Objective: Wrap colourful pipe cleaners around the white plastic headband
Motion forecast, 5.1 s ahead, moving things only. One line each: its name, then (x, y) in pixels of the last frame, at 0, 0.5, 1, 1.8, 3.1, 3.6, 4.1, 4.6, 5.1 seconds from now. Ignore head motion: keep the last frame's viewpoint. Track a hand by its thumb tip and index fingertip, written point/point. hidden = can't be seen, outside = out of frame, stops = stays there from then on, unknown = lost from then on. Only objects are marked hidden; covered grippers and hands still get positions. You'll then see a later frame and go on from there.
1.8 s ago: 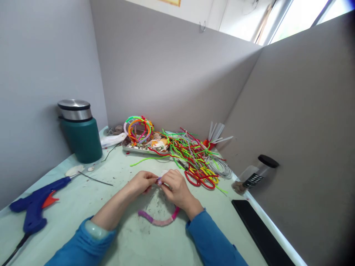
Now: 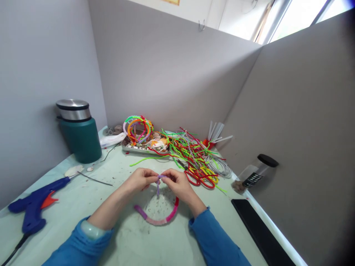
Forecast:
headband wrapped in pink, red and purple: (172, 216) (172, 219) (173, 224) (173, 230) (171, 220) (169, 219) (170, 224) (172, 225) (171, 232)
lavender pipe cleaner: (159, 183) (156, 186) (157, 191) (162, 178) (166, 180) (154, 186) (153, 192) (155, 190) (164, 182)
left hand: (161, 177)/(159, 181) (161, 177)/(159, 186) (160, 181)/(158, 187) (160, 184)/(156, 192) (161, 179)/(162, 181) (160, 179)/(157, 184) (158, 182)/(154, 190) (160, 181)/(156, 190) (160, 185)/(156, 192)
right hand: (163, 178)/(161, 177) (162, 181)/(158, 179) (160, 185)/(158, 186) (162, 180)/(163, 182) (167, 171)/(165, 177) (162, 182)/(158, 181) (160, 189)/(154, 190) (159, 187)/(158, 188) (164, 179)/(164, 180)

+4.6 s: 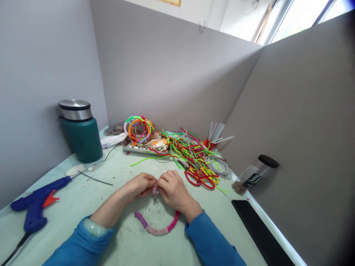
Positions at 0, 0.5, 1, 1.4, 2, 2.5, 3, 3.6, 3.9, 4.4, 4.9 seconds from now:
headband wrapped in pink, red and purple: (172, 225) (172, 232) (171, 230) (170, 227) (171, 221) (171, 217) (170, 218) (168, 223) (167, 223) (167, 217) (167, 221)
lavender pipe cleaner: (155, 190) (164, 182) (169, 185) (169, 184) (160, 180) (158, 182) (160, 181) (159, 178) (160, 177) stops
left hand: (160, 181)/(156, 190) (161, 186)/(157, 192) (164, 184)/(166, 182) (164, 182)/(166, 184) (160, 179)/(160, 182) (160, 179)/(159, 176) (159, 182)/(160, 179) (160, 177)/(156, 184) (161, 176)/(156, 182) (160, 177)/(164, 175) (159, 178)/(163, 177)
right hand: (160, 187)/(158, 188) (164, 179)/(164, 180) (166, 178)/(167, 180) (165, 174)/(164, 183) (164, 178)/(161, 181) (164, 181)/(160, 180) (165, 180)/(161, 180) (163, 181)/(160, 183) (162, 180)/(162, 183) (166, 176)/(166, 180) (165, 176)/(165, 181)

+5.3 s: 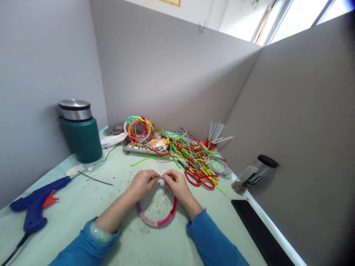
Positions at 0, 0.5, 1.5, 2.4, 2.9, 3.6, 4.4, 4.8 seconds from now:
left hand: (158, 178)/(162, 180) (159, 179)/(161, 176) (161, 179)/(159, 183) (157, 178)/(162, 175) (159, 178)/(162, 180) (160, 179)/(157, 186) (159, 182)/(161, 182) (160, 179)/(156, 187)

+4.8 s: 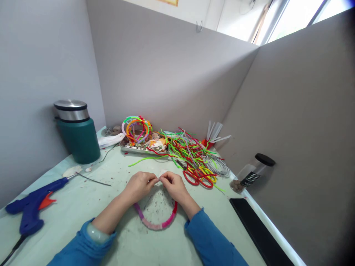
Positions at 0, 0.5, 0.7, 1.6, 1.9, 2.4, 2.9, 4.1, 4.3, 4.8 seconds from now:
headband wrapped in pink, red and purple: (169, 222) (169, 208) (170, 188) (170, 154) (172, 153) (177, 147) (176, 151) (176, 154) stops
lavender pipe cleaner: (159, 179) (158, 174) (152, 165) (147, 156) (149, 157) (154, 152) (154, 155) (155, 159) stops
left hand: (158, 179)/(155, 187) (154, 172)/(153, 179) (149, 165)/(148, 170) (149, 167)/(147, 168) (153, 167)/(151, 168) (158, 163)/(157, 162) (157, 164)/(158, 164) (159, 167)/(159, 169) stops
right hand: (163, 178)/(161, 181) (166, 173)/(163, 179) (170, 170)/(165, 172) (175, 170)/(173, 166) (170, 172)/(168, 170) (175, 167)/(174, 165) (179, 165)/(176, 165) (181, 164)/(177, 168) (179, 165)/(176, 168) (178, 166)/(175, 168)

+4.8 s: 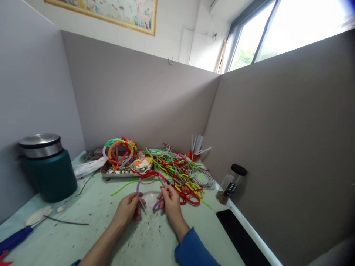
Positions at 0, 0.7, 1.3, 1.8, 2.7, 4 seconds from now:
headband wrapped in pink, red and purple: (160, 176) (161, 175) (162, 174) (159, 176) (155, 187) (158, 201)
green pipe cleaner: hidden hidden hidden hidden (155, 155) (138, 221)
right hand: (163, 188)/(161, 190) (165, 187)/(162, 191) (166, 186)/(163, 190) (170, 184)/(166, 190) (160, 154)/(158, 150) (141, 226)/(136, 225)

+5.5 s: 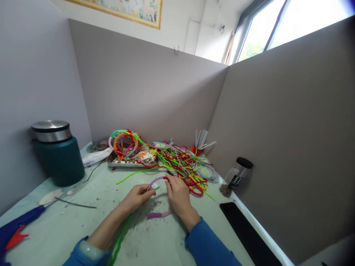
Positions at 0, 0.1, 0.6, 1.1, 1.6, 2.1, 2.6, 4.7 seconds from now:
headband wrapped in pink, red and purple: (169, 195) (171, 197) (171, 197) (178, 204) stops
lavender pipe cleaner: (156, 180) (158, 180) (162, 183) stops
green pipe cleaner: (126, 223) (132, 221) (126, 219) (136, 215) (148, 182) (155, 187) (153, 188) (150, 190)
left hand: (156, 190)/(155, 196) (156, 193)/(155, 193) (151, 187)/(150, 186) (156, 192)/(156, 194) (147, 183)/(147, 187) (155, 189)/(153, 196) (151, 189)/(149, 195) unknown
right hand: (169, 182)/(166, 176) (171, 181)/(168, 180) (171, 181)/(168, 180) (169, 180)/(168, 184) (185, 173)/(184, 176) (191, 171)/(191, 175) (195, 170)/(195, 175) (184, 174)/(183, 176)

